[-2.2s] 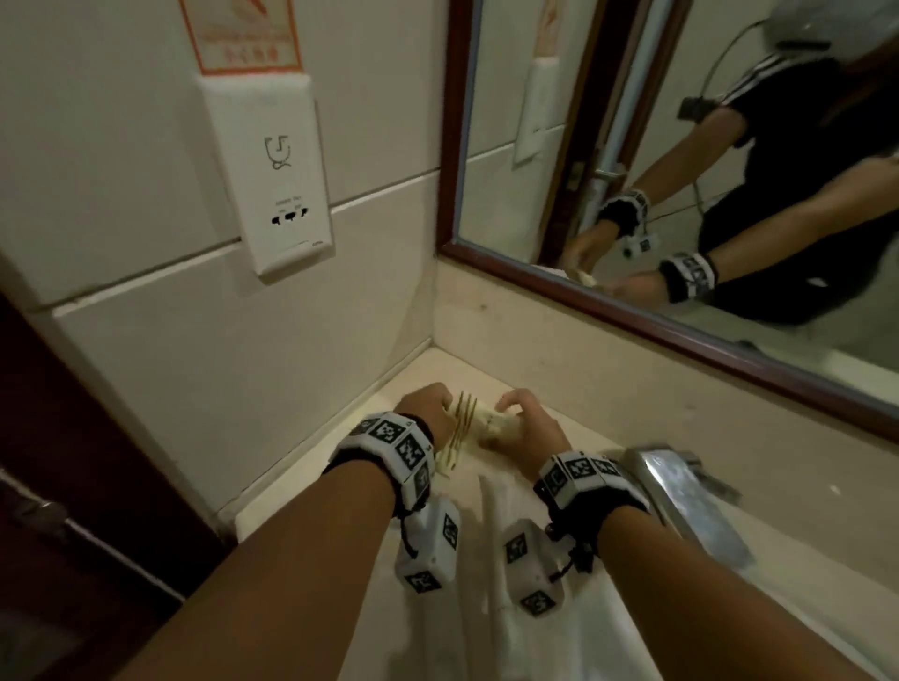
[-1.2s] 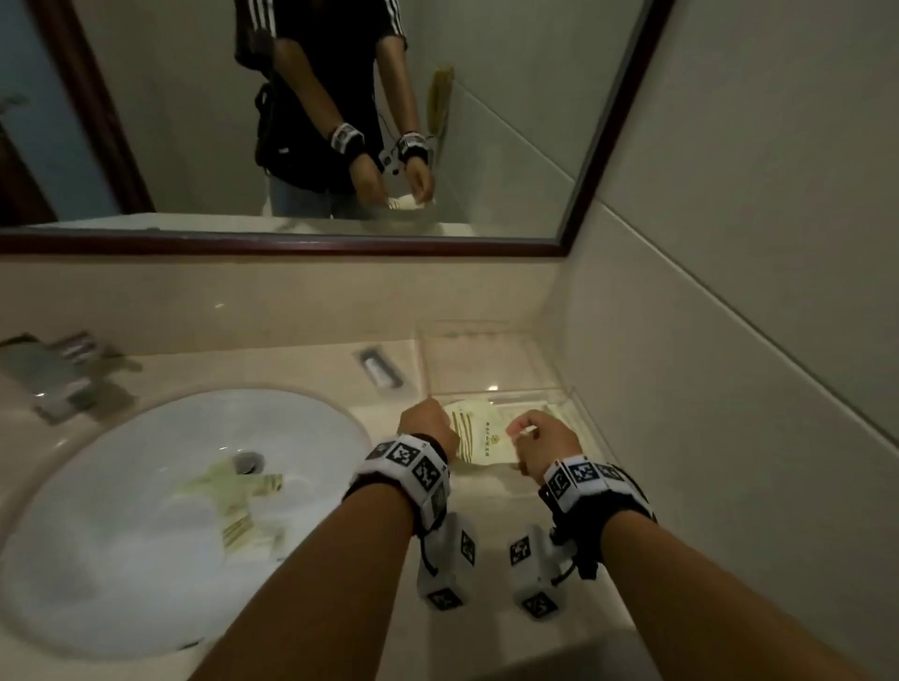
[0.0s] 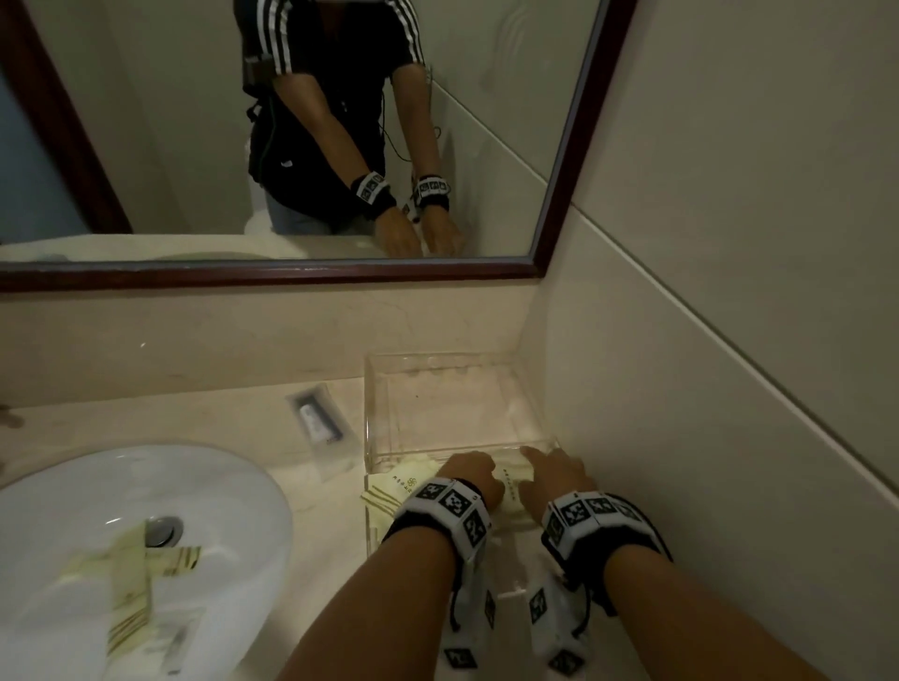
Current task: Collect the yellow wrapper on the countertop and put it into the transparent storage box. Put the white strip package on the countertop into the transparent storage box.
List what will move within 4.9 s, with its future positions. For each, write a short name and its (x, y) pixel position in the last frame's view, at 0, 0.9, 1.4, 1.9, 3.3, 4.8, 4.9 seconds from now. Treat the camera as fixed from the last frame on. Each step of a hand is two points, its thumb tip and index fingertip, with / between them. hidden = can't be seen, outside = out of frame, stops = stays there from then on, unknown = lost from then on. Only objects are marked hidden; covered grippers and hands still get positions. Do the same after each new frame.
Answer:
white strip package: outside outside outside outside outside (173, 511) (233, 512)
left hand: (492, 473)/(486, 466) outside unknown
right hand: (521, 481)/(523, 445) (151, 580)/(156, 545) outside outside outside (116, 577)/(120, 544) (199, 557)/(202, 538)

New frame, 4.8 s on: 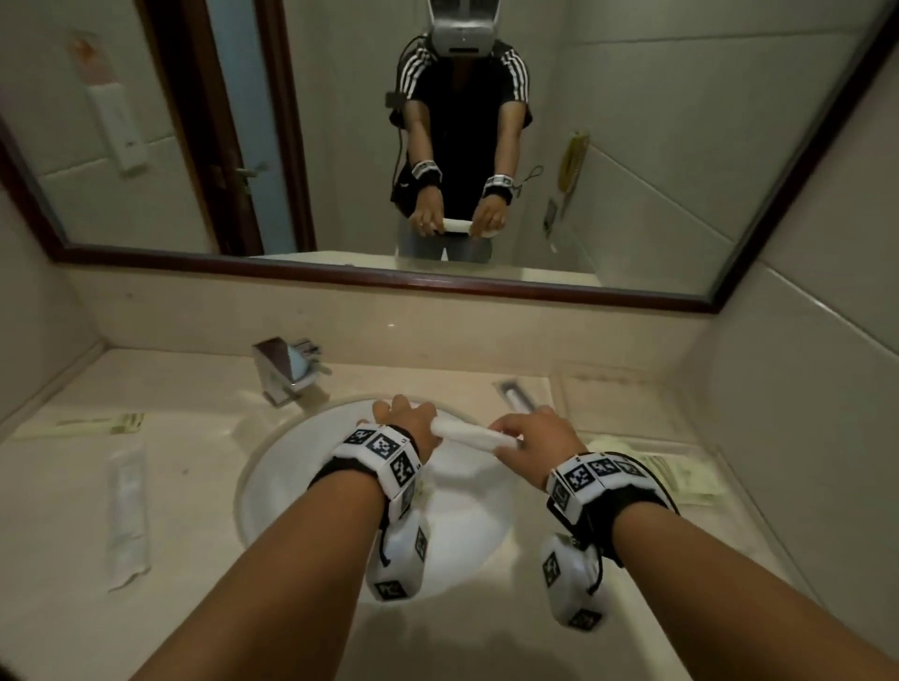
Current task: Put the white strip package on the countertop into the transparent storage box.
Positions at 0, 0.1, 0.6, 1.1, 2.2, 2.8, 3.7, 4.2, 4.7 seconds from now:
white strip package: (471, 434) (506, 443) (667, 502) (655, 533) hidden hidden hidden hidden hidden
white strip package: (128, 515) (128, 515) (128, 515) (128, 515) (128, 515) (128, 515) (116, 500) (183, 482) (520, 439)
left hand: (440, 435)/(428, 426) (479, 446)/(462, 429) (642, 505)/(635, 483) (635, 532)/(628, 518) (529, 467)/(521, 465) (266, 476)/(261, 484) (58, 524)/(80, 502) (139, 485)/(146, 481) (485, 426)/(487, 421)
right hand: (499, 448)/(488, 434) (538, 448)/(528, 442) (728, 508)/(712, 513) (702, 526)/(688, 517) (593, 461)/(579, 467) (341, 467)/(335, 479) (126, 544)/(143, 493) (232, 468)/(223, 465) (566, 444)/(553, 438)

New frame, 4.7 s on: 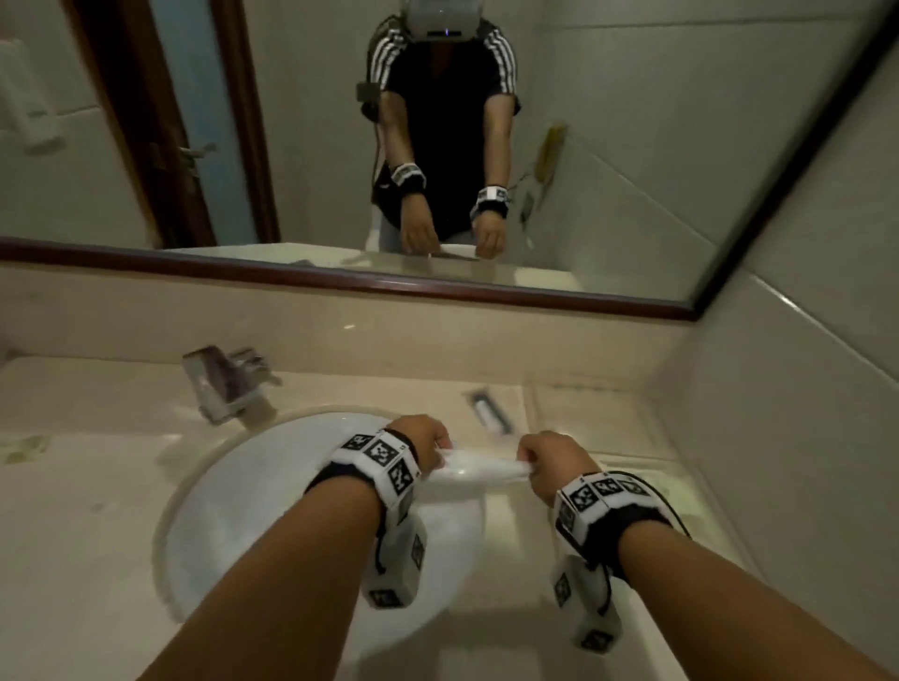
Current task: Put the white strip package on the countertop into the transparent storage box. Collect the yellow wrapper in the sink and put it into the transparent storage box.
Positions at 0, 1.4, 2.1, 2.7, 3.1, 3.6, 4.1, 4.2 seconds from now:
white strip package: (480, 468) (623, 549) hidden hidden hidden hidden hidden hidden
yellow striped square packet: (567, 476) (567, 476) (589, 481) (616, 473) stops
left hand: (440, 455)/(444, 446) (587, 515)/(584, 511) (567, 509)/(547, 465) (641, 501)/(628, 461) (647, 523)/(630, 481) (633, 490)/(614, 454) (419, 469)/(392, 435) (381, 475)/(354, 444)
right hand: (532, 472)/(517, 463) (661, 524)/(666, 534) (598, 467)/(601, 470) (704, 478)/(702, 484) (670, 497)/(669, 473) (658, 478)/(650, 465) (454, 457)/(442, 449) (420, 465)/(411, 456)

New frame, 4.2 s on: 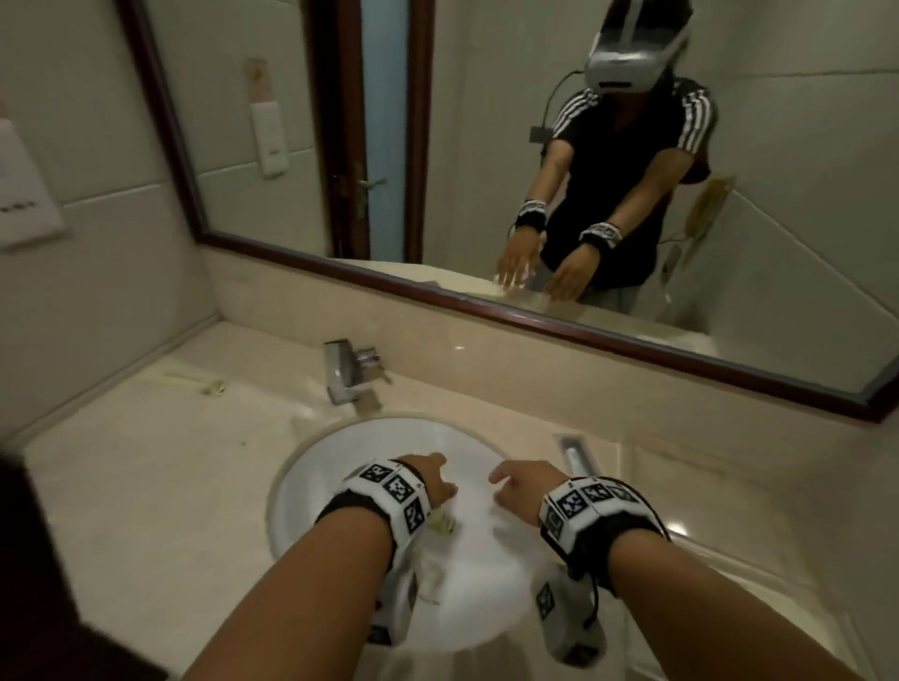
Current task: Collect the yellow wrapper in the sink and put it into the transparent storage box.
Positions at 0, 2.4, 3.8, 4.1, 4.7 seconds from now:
small clear sachet: (431, 579) (401, 583) (726, 610) (688, 612) (675, 614)
left hand: (460, 487)/(443, 453) (376, 531)/(370, 522) (681, 603)/(670, 592) (652, 602)/(652, 574) (644, 588)/(650, 576)
right hand: (497, 489)/(491, 479) (422, 589)/(431, 569) (763, 633)/(776, 643) (716, 638)/(722, 632) (689, 639)/(697, 633)

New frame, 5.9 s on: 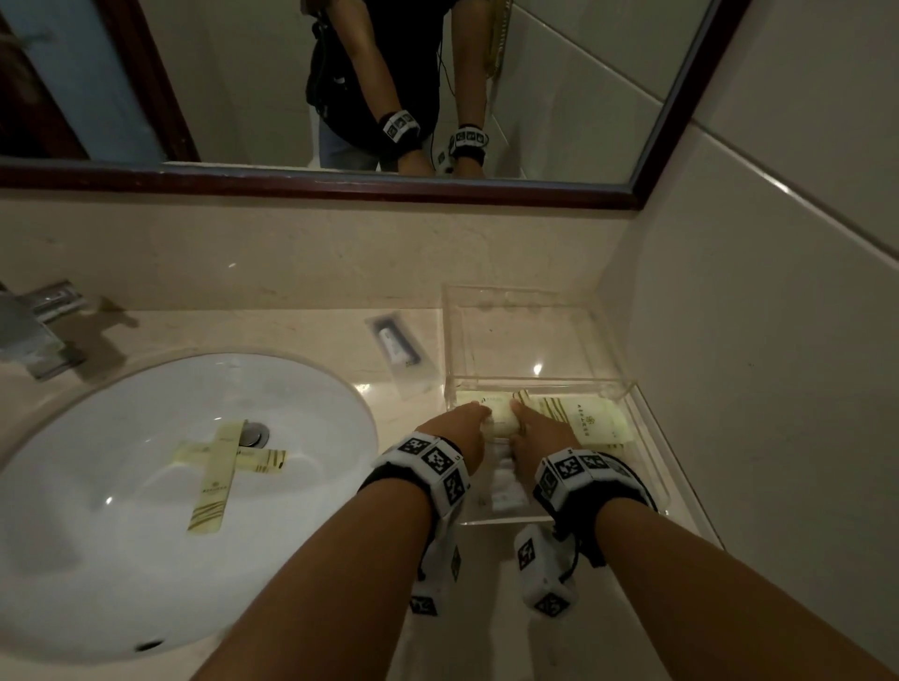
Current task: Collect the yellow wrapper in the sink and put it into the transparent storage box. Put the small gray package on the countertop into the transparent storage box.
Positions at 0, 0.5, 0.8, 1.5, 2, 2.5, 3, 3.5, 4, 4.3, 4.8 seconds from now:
small gray razor package: (396, 344) (396, 344) (396, 344) (389, 335) (370, 339) (408, 388) (609, 441) (589, 460) (580, 462) (579, 458) (565, 454)
left hand: (476, 429)/(487, 407) (339, 404)/(346, 387) (221, 398)/(227, 377) (331, 344)/(334, 326) (350, 327)/(349, 322) (353, 359)/(346, 378) (575, 442)/(559, 402) (560, 451)/(557, 438) (556, 456)/(555, 437) (550, 452)/(551, 431) (563, 443)/(563, 404)
right hand: (503, 426)/(511, 431) (419, 372)/(411, 382) (338, 383)/(341, 375) (390, 353)/(409, 337) (359, 373)/(378, 371) (450, 406)/(457, 383) (687, 447)/(662, 442) (639, 449)/(620, 449) (608, 460)/(608, 457) (613, 447)/(611, 433) (586, 451)/(572, 402)

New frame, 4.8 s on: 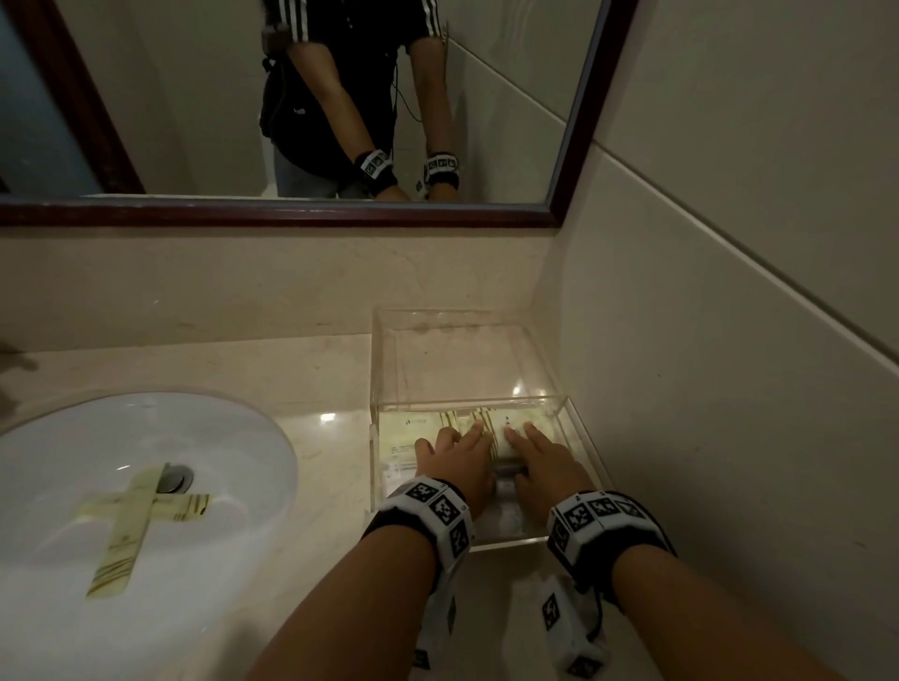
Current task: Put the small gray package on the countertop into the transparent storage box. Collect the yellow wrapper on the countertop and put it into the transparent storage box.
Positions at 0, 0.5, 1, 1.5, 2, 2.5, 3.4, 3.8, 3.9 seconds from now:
left hand: (491, 467)/(492, 426) (448, 476)/(451, 434) (102, 524)/(98, 472) outside outside outside outside outside outside
right hand: (516, 473)/(503, 423) (508, 475)/(499, 439) (199, 501)/(214, 476) outside outside outside outside outside outside

